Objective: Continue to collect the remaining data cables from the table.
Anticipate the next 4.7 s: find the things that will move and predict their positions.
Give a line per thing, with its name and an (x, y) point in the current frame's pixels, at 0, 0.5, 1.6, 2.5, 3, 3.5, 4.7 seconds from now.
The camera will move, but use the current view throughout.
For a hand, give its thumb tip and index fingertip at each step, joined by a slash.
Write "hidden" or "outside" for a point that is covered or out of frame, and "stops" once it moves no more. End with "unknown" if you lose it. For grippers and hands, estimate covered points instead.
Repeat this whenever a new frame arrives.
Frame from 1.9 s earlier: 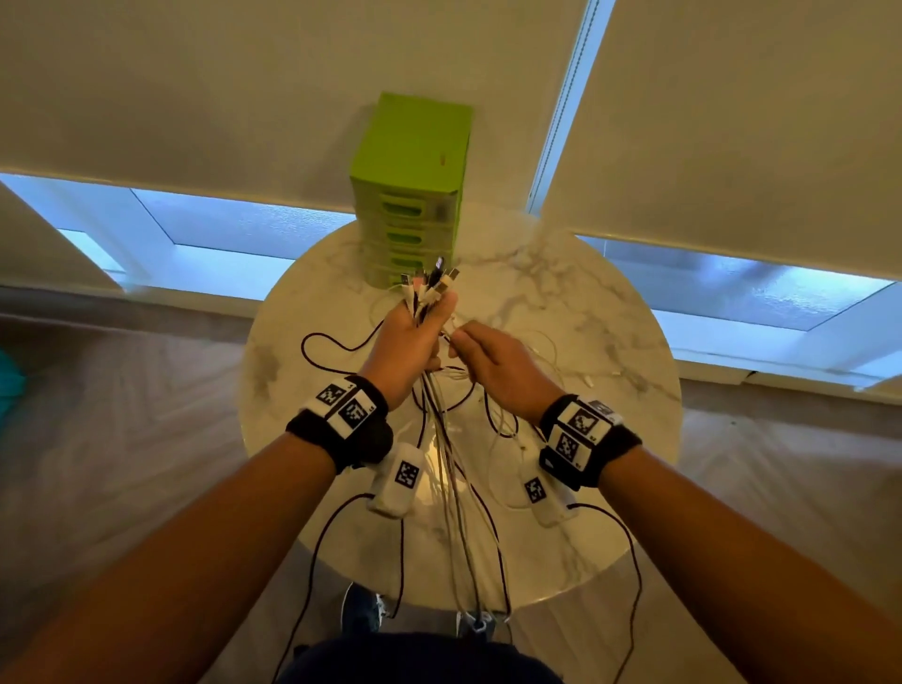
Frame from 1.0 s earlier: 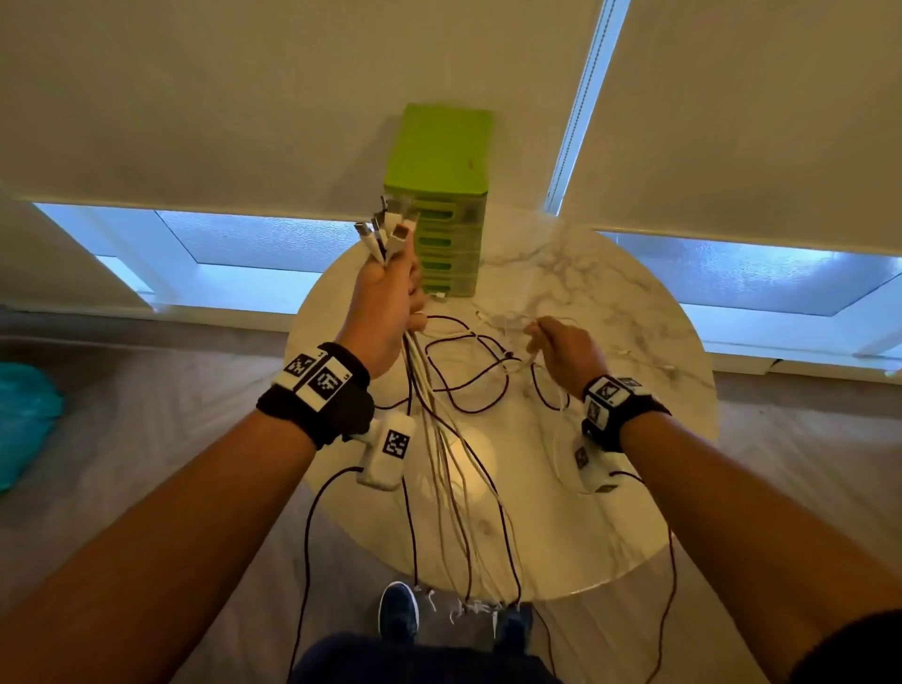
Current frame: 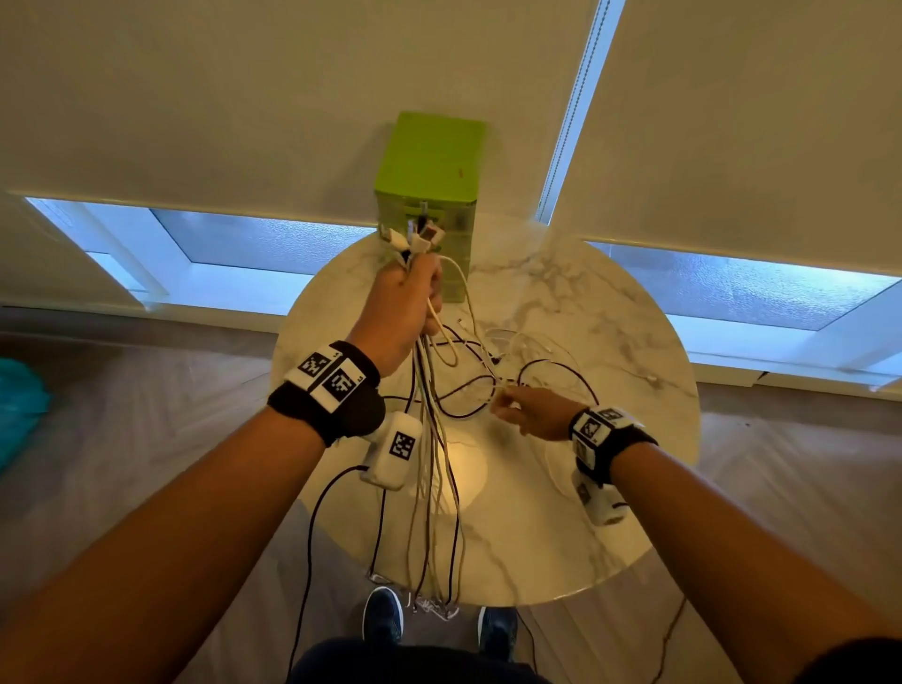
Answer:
bundle of black and white data cables: (423, 353) (422, 368) (416, 358) (405, 373) (436, 381) (411, 379) (588, 493)
white USB cable: (476, 338) (510, 291) (482, 328) (494, 286) (525, 359) (493, 335) (671, 556)
left hand: (433, 262)/(429, 283) (441, 281)/(445, 285) (437, 279)/(451, 285) (435, 291)/(445, 297) (485, 315)/(489, 299) (452, 297)/(458, 305) (685, 491)/(690, 493)
right hand: (498, 410)/(496, 412) (499, 324)/(492, 331) (504, 399)/(504, 403) (503, 328)/(494, 334) (480, 344)/(469, 352) (512, 384)/(509, 386) (644, 516)/(713, 445)

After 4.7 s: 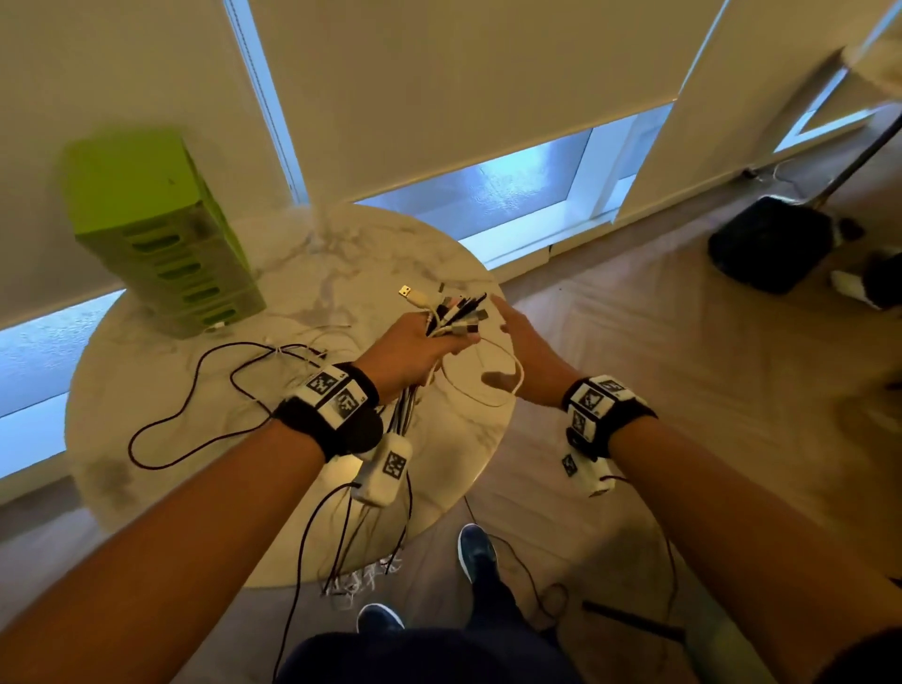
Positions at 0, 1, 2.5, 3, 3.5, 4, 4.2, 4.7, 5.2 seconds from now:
bundle of black and white data cables: (416, 381) (437, 354) (317, 295) (214, 367) (181, 401) (161, 445) (155, 468) (122, 498) (127, 467)
white USB cable: (500, 388) (507, 315) hidden hidden hidden hidden hidden hidden hidden
white data cable: hidden hidden (394, 423) (394, 423) (394, 423) (296, 408) (238, 452) (230, 466) (136, 406)
left hand: (474, 334)/(479, 333) (467, 279)/(467, 279) (282, 204)/(302, 212) (176, 253)/(172, 250) (164, 314)/(152, 311) (124, 365)/(110, 378) (117, 390)/(106, 392) (94, 423)/(78, 433) (97, 371)/(109, 377)
right hand: (477, 376)/(492, 297) (502, 315)/(486, 314) (440, 359)/(455, 364) (342, 525)/(347, 496) (332, 447)/(323, 453) (309, 433)/(314, 435) (263, 458)/(244, 465) (242, 461)/(224, 464) (131, 386)/(143, 398)

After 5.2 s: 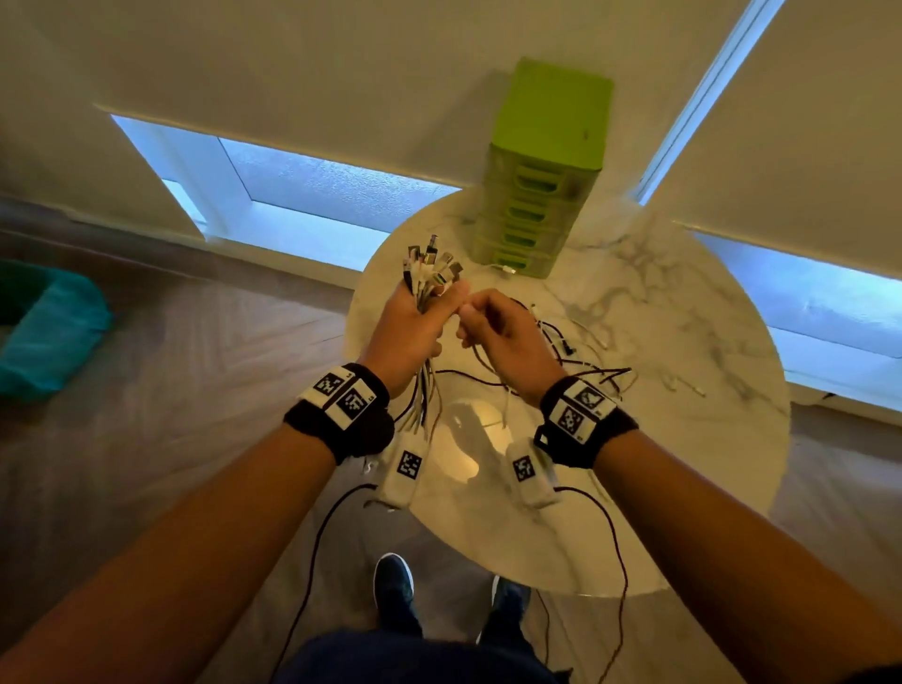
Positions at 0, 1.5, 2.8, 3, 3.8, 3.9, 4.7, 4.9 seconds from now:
bundle of black and white data cables: (424, 367) (464, 360) (485, 337) (458, 323) (498, 348) (489, 347) (203, 382) (156, 411)
white data cable: (479, 338) (514, 387) (558, 345) (552, 320) (573, 342) (560, 331) (248, 400) (134, 418)
left hand: (462, 282)/(458, 287) (484, 250)/(494, 277) (502, 241)/(508, 254) (459, 220)/(463, 232) (583, 288)/(563, 266) (557, 283)/(545, 270) (164, 277)/(163, 285) (130, 312)/(126, 319)
right hand: (468, 306)/(463, 318) (507, 387)/(502, 419) (550, 406)/(556, 418) (602, 379)/(596, 391) (567, 289)/(566, 315) (560, 299)/(556, 311) (343, 448)/(341, 444) (331, 451)/(331, 415)

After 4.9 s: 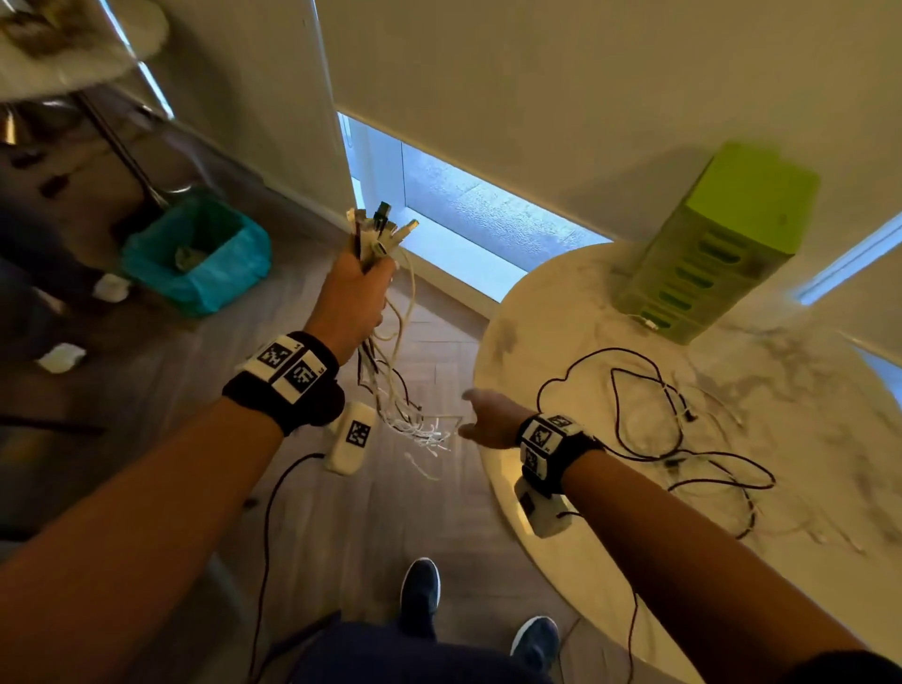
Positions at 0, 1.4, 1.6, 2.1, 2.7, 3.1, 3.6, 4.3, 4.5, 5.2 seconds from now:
bundle of black and white data cables: (378, 338) (488, 342) (550, 330) (655, 370) (650, 350) (623, 358) (615, 353) (596, 345) (594, 340) (607, 315)
thin white data cable: hidden hidden hidden (727, 385) (697, 332) (656, 319) (729, 271) (666, 332) (671, 342) (676, 385)
left hand: (388, 260)/(389, 263) (528, 260)/(497, 294) (595, 242)/(564, 273) (740, 278)/(708, 300) (690, 275)/(683, 290) (649, 288)/(650, 299) (652, 282)/(631, 293) (644, 270)/(637, 290) (642, 274)/(635, 285) (653, 225)/(632, 241)
right hand: (460, 428)/(463, 399) (464, 418)/(483, 419) (548, 362)/(560, 388) (578, 492)/(578, 438) (661, 344)/(651, 356) (602, 352)/(605, 354) (666, 304)/(660, 310) (644, 357)/(629, 356) (650, 365)/(632, 389) (642, 457)/(633, 485)

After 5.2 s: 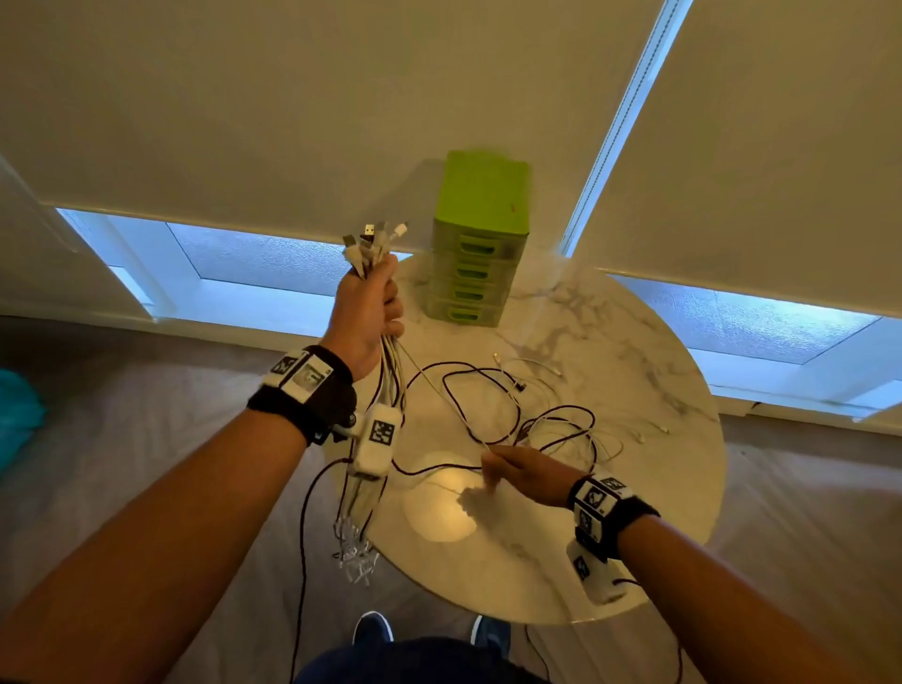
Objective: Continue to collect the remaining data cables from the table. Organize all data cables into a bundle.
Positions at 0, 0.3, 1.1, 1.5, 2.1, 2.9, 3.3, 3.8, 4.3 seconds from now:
bundle of black and white data cables: (389, 353) (395, 371) (429, 369) (410, 353) (365, 348) (172, 433) (88, 486) (83, 473) (122, 453)
thin white data cable: (451, 406) (522, 345) (483, 329) (478, 347) (473, 286) (204, 491) (157, 481) (51, 479) hidden
left hand: (393, 258)/(379, 280) (418, 275)/(402, 305) (472, 302)/(465, 320) (439, 283)/(440, 287) (387, 259)/(382, 266) (161, 323)/(164, 330) (95, 373)/(95, 376) (102, 364)/(95, 368) (118, 345)/(121, 356)
right hand: (484, 455)/(488, 484) (534, 354)/(534, 386) (473, 345)/(472, 359) (474, 378)/(475, 396) (519, 337)/(509, 341) (273, 477)/(273, 479) (232, 441)/(250, 443) (146, 481)/(151, 489) (260, 495)/(270, 423)

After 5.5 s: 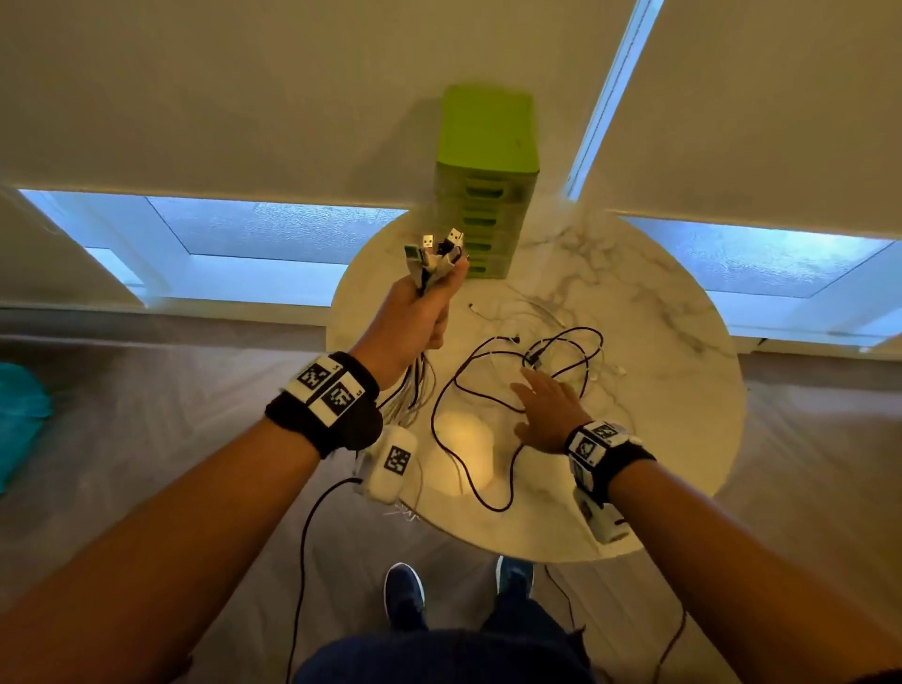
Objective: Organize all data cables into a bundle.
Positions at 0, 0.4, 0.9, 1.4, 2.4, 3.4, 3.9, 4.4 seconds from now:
bundle of black and white data cables: (417, 360) (455, 327) (462, 331) (463, 338) (410, 320) (427, 306) (428, 301) (363, 276)
thin white data cable: (536, 313) (536, 313) (515, 320) (514, 281) (441, 285) (497, 279) (491, 271) (481, 263)
left hand: (459, 268)/(434, 299) (485, 250)/(475, 273) (482, 259)/(473, 276) (476, 278)/(468, 297) (418, 228)/(415, 257) (463, 224)/(459, 238) (463, 221)/(461, 236) (369, 170)/(367, 193)
right hand: (515, 425)/(513, 382) (549, 351)/(546, 349) (501, 339)/(502, 338) (508, 260)/(503, 264) (450, 286)/(452, 301) (460, 273)/(463, 299) (460, 276)/(461, 300) (553, 305)/(553, 316)

